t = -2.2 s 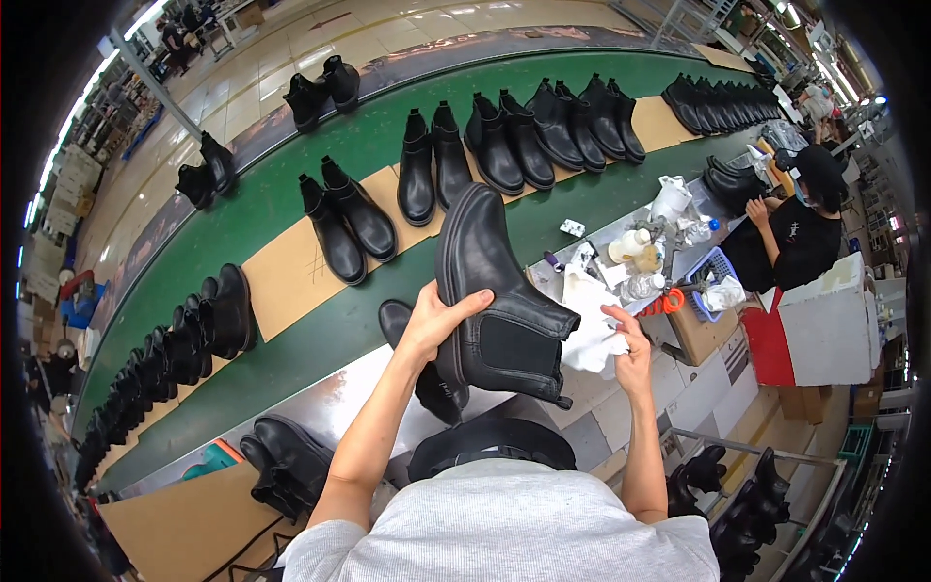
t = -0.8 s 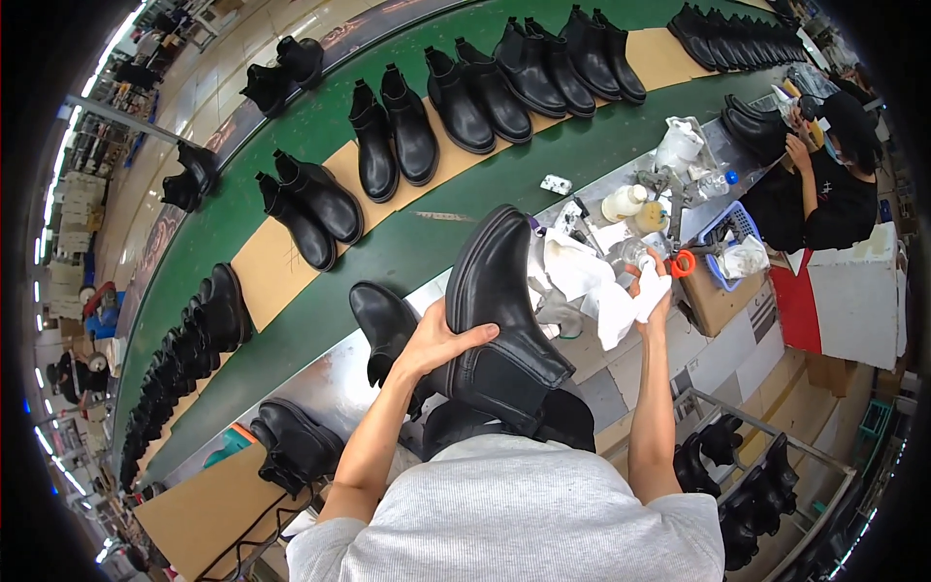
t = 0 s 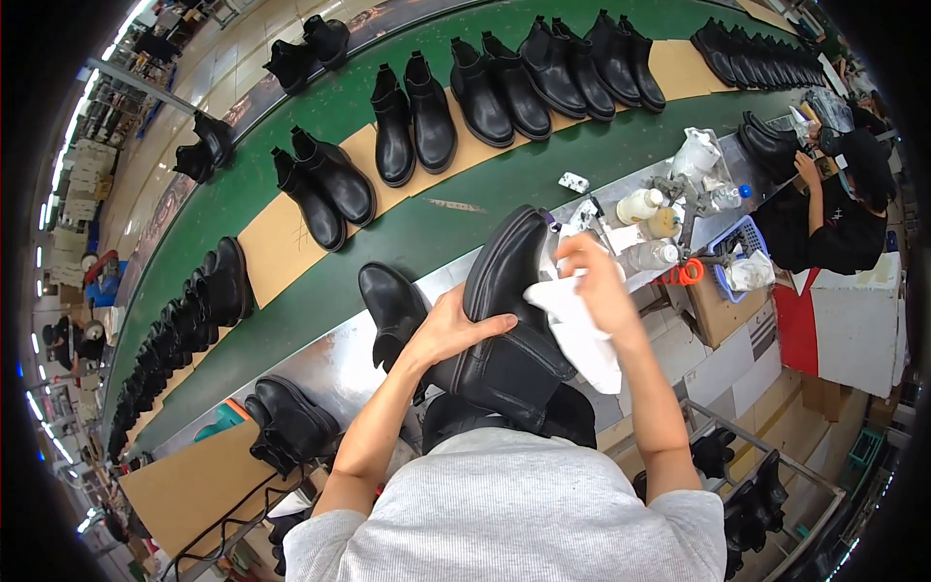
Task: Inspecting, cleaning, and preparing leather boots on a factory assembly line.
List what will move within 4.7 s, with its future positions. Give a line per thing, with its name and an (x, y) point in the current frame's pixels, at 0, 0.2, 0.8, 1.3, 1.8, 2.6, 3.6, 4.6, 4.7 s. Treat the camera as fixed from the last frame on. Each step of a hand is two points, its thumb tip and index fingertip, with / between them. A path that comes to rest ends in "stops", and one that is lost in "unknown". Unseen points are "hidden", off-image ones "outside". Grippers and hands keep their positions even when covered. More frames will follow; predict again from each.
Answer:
black leather ankle boot: (512, 320) (509, 325) (504, 345) (502, 349) (489, 300) (468, 291) (488, 314) (467, 289) (458, 280)
large white cloth: (579, 332) (544, 310) (533, 317) (523, 317) (582, 276) (391, 351) (418, 298) (523, 282) (519, 278)
left hand: (510, 325)/(494, 295) (508, 330)/(492, 300) (505, 330)/(495, 306) (501, 332)/(491, 310) (483, 312)/(474, 286) (463, 300)/(455, 278) (483, 329)/(477, 299) (462, 300)/(455, 280) (451, 293)/(444, 273)
right hand: (574, 272)/(564, 253) (540, 267)/(538, 262) (517, 281)/(521, 277) (518, 284)/(518, 279) (612, 233)/(615, 232) (557, 252)/(562, 244) (501, 260)/(504, 254) (523, 262)/(526, 240) (529, 269)/(538, 240)

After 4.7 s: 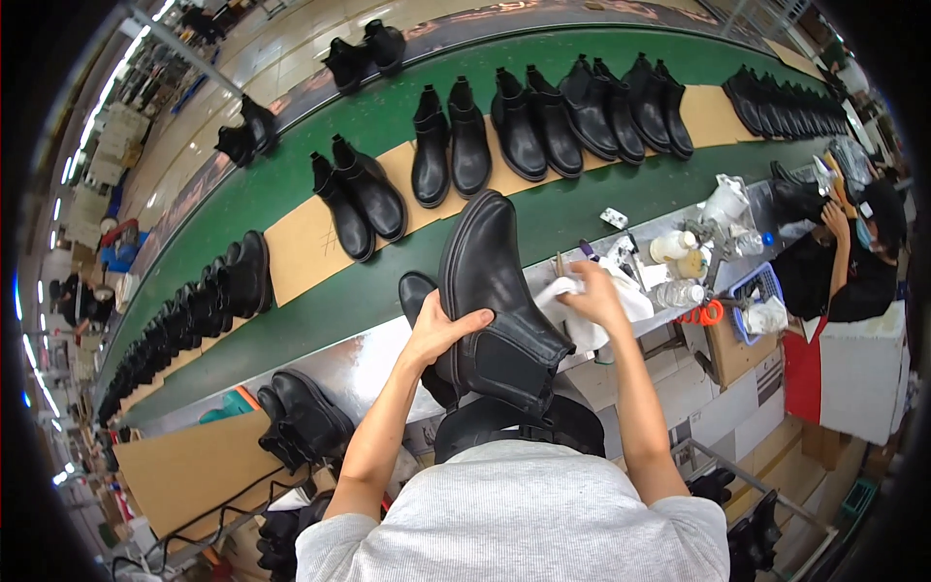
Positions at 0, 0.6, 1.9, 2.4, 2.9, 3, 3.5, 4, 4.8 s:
black leather ankle boot: (498, 303) (473, 282) (495, 283) (506, 307) (513, 319) (505, 339) (517, 327) (517, 327) (463, 295)
black leather ankle boot: (420, 313) (420, 313) (420, 313) (420, 313) (420, 313) (420, 313) (420, 313) (420, 313) (438, 303)
small white cloth: (628, 295) (620, 287) (685, 263) (668, 270) (549, 246) (531, 310) (540, 284) (557, 276) (655, 243)
plastic bottle of cream liquid: (672, 244) (672, 244) (733, 228) (674, 255) stops
left hand: (491, 315)/(483, 294) (464, 288)/(456, 272) (491, 292)/(478, 272) (501, 323)/(491, 286) (510, 330)/(497, 293) (509, 332)/(498, 294) (512, 340)/(501, 305) (513, 340)/(504, 307) (456, 310)/(447, 281)
right hand: (561, 299)/(572, 271) (617, 284)/(626, 273) (684, 262)/(702, 244) (683, 239)/(684, 231) (541, 256)/(548, 249) (526, 271)/(536, 265) (531, 268)/(541, 259) (544, 271)/(552, 262) (655, 246)/(658, 232)

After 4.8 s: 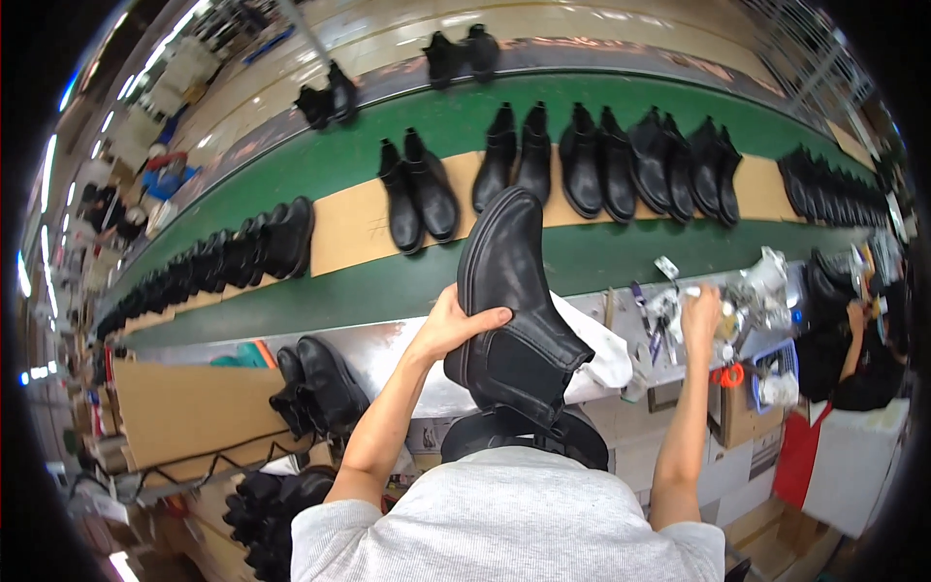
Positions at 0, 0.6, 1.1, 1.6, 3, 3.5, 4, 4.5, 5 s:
black leather ankle boot: (516, 306) (388, 328) (363, 331) (374, 278) (237, 456) (216, 418) stops
black leather ankle boot: (477, 310) (476, 311) (471, 343) (420, 267) (478, 329) stops
small white cloth: (692, 295) (669, 327) stops
left hand: (509, 318)/(503, 290) (380, 327)/(375, 305) (345, 332)/(355, 317) (350, 292)/(380, 286) (222, 451)/(214, 451) (205, 416)/(202, 412) stops
right hand: (692, 299)/(696, 286) (505, 321)/(517, 328) (492, 331)/(503, 328) (451, 255)/(431, 267) (541, 283)/(543, 282) (534, 373)/(542, 355) (575, 340)/(572, 333) stops

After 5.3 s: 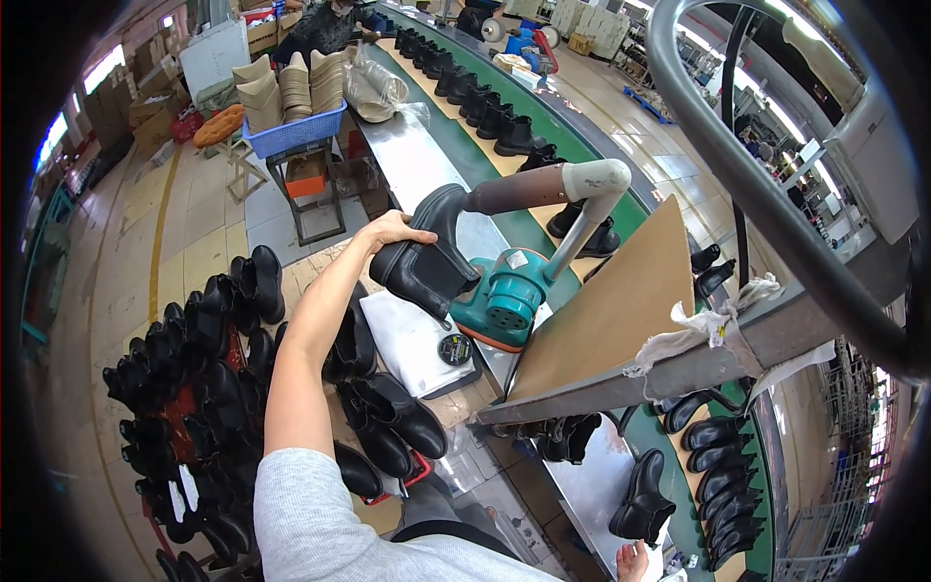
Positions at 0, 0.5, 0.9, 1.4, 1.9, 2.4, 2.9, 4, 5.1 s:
black leather ankle boot: (428, 253) (434, 254) (435, 253) (396, 300) (430, 507) (609, 494) (652, 423) (646, 455) (655, 472)
black leather ankle boot: (642, 501) (642, 501) (642, 501) (642, 501) (642, 501) (643, 496) (667, 489) (706, 482) (709, 495)
left hand: (434, 240)/(422, 232) (437, 238)/(427, 232) (438, 238)/(430, 232) (395, 293)/(394, 276) (439, 547)/(425, 508) (622, 486)/(610, 483) (640, 426)/(649, 436) (645, 449)/(653, 460) (660, 466)/(659, 472)
right hand: (639, 546)/(634, 546) (637, 547)/(631, 548) (636, 546)/(628, 548) (652, 552)/(650, 549) (665, 515)/(649, 513) (645, 496)/(626, 492) (655, 489)/(641, 483) (668, 499)/(669, 496) (666, 512)/(671, 515)

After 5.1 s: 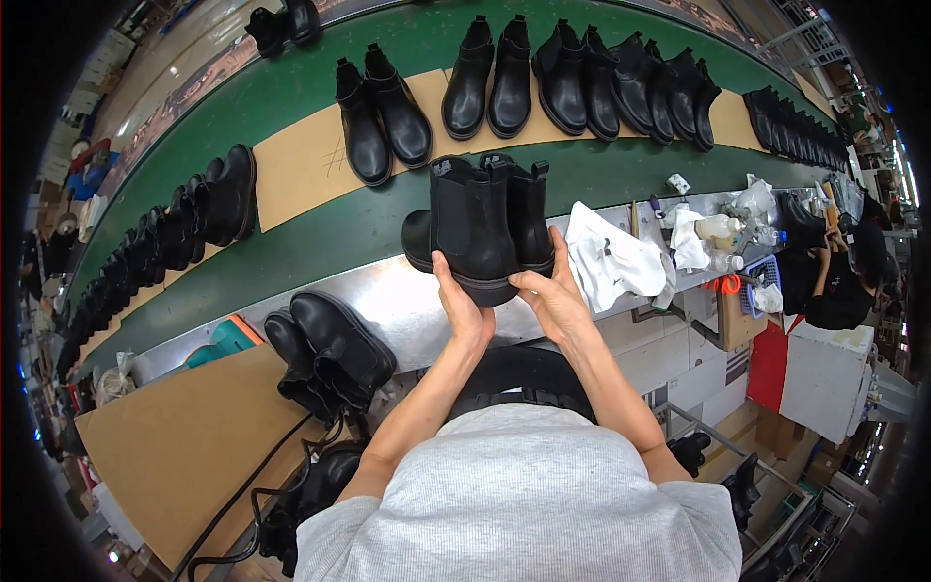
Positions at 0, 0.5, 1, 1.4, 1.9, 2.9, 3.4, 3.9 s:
black leather ankle boot: (465, 230) (448, 217) (432, 281) (470, 299) stops
black leather ankle boot: (524, 215) (512, 198) (508, 182) (522, 183) (508, 192) (598, 203) (605, 226) (628, 262)
large white cloth: (614, 260) (614, 260) (614, 260) (614, 260) (600, 255) (705, 326) (699, 305) (708, 289)
left hand: (433, 257)/(459, 236) (414, 239)/(444, 220) (405, 295)/(426, 288) (427, 268)/(424, 247) (511, 247)/(452, 205) (550, 244)/(521, 207) (523, 192)/(535, 195) (559, 231)/(562, 220)
right hand: (517, 278)/(552, 232) (517, 262)/(537, 213) (525, 240)/(548, 202) (527, 244)/(553, 211) (632, 263)/(649, 251) (725, 289)/(724, 277) (718, 266)/(719, 258) (731, 266)/(729, 258)

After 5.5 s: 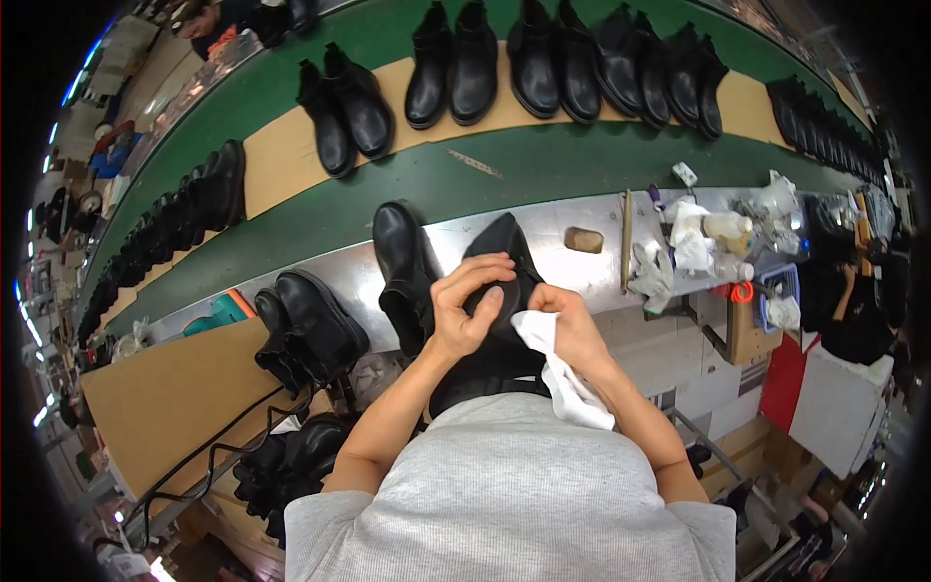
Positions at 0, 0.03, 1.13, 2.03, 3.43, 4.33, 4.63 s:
black leather ankle boot: (502, 276) (498, 274) (499, 283) (498, 279) (504, 281) (509, 281) (522, 290)
large white cloth: (560, 371) (561, 365) (565, 361) (567, 362) (559, 369) (564, 366) (562, 341)
right hand: (522, 322)/(533, 324) (524, 322)/(536, 324) (523, 324)/(538, 323) (524, 322)/(540, 319) (515, 325)/(531, 320) (525, 312)/(531, 320) (549, 281)/(546, 286)

